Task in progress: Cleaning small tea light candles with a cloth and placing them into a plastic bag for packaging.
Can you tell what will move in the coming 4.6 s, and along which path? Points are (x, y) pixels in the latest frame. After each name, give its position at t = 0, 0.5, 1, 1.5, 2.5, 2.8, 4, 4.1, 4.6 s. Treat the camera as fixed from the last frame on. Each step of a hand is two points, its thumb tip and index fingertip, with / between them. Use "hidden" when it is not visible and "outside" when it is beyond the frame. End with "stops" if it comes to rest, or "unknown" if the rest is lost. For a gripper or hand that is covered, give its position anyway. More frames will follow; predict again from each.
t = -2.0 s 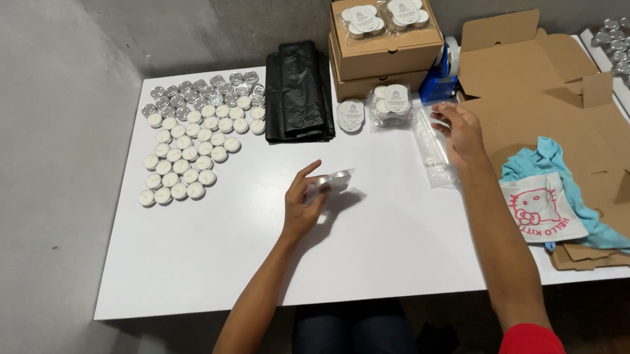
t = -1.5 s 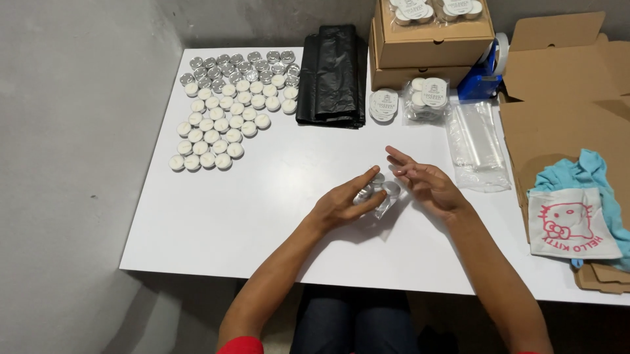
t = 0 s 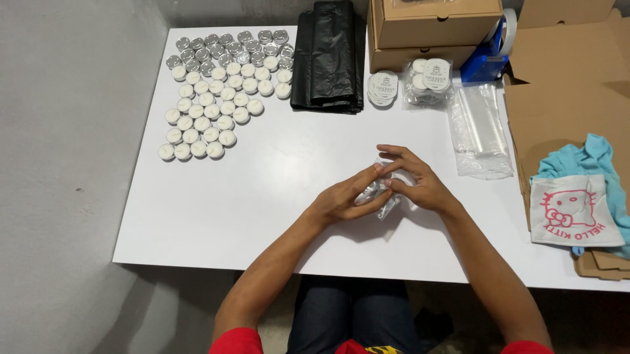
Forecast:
clear plastic bag of tea lights with label: (382, 192) (373, 173) (419, 134) (436, 66) (434, 68) (442, 70) stops
turquoise Hello Kitty cloth: (581, 200) (581, 200) (581, 200) (581, 200) (581, 200) (581, 200) (499, 231) (460, 237) (389, 211)
left hand: (385, 194)/(397, 192) (371, 171)/(367, 161) (348, 152)/(353, 145) (355, 159)/(361, 156) (356, 160)/(362, 157) (328, 146)/(334, 143) (275, 138)/(279, 135) (263, 138)/(266, 134) (231, 162)/(215, 163)
right hand: (384, 185)/(382, 176) (376, 174)/(376, 162) (426, 141)/(439, 119) (448, 67)/(464, 52) (433, 94)/(431, 69) (432, 135)/(451, 109) (547, 201)/(528, 190) (491, 209)/(493, 204) (379, 169)/(381, 168)

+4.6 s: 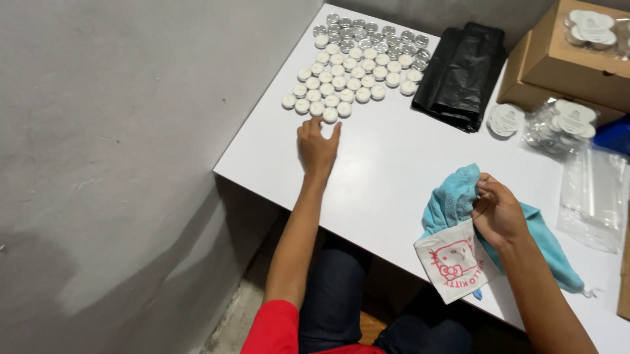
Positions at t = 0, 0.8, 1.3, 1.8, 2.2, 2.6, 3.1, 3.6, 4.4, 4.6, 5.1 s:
turquoise Hello Kitty cloth: (465, 229) (468, 229) (482, 220) (474, 226) stops
white tea light candle: (330, 115) (374, 122) (464, 161) (462, 162) (462, 164) stops
left hand: (339, 126)/(323, 122) (378, 133)/(367, 115) (464, 171)/(468, 150) (461, 173)/(460, 151) (461, 174)/(463, 153) (461, 174)/(460, 155) (461, 177)/(458, 157) (460, 178)/(458, 159) (460, 175)/(465, 156) stops
right hand: (478, 184)/(481, 183) (466, 181)/(463, 174) (470, 170)/(469, 153) (462, 177)/(460, 162) (462, 177)/(459, 164) (466, 178)/(463, 175) (462, 178)/(457, 170) (462, 177)/(456, 171) (462, 181)/(461, 168) (465, 183)/(464, 179) (458, 182)/(458, 168)

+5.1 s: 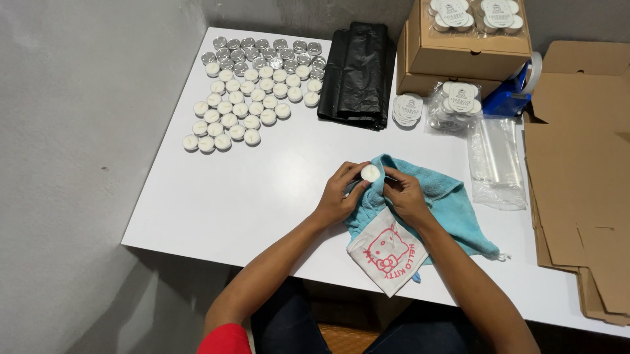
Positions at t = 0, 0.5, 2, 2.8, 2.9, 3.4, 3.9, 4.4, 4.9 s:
right hand: (377, 183)/(373, 169) (384, 180)/(381, 176) (384, 181)/(381, 175) (378, 185)/(377, 174) (386, 182)/(383, 178) (379, 183)/(377, 177) (384, 178)/(382, 177) (385, 176)/(380, 177) (379, 182)/(376, 176)

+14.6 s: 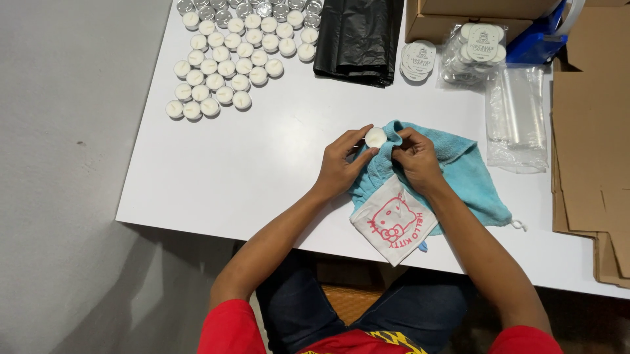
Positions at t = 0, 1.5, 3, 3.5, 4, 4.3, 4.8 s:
white tea light candle: (375, 138) (360, 122) (361, 106) stops
white tea light candle: (241, 100) (241, 100) (242, 105) (380, 131) (375, 140) stops
left hand: (376, 150)/(371, 124) (363, 132)/(354, 113) (255, 108)/(236, 110) (381, 142)/(377, 114) (377, 150)/(372, 127) (379, 152)/(373, 129) (381, 155)/(374, 130)
right hand: (387, 149)/(391, 141) (393, 143)/(393, 142) (391, 143)/(393, 140) (392, 138)/(390, 125) (391, 143)/(390, 139) (392, 146)/(393, 143) (384, 150)/(383, 139)

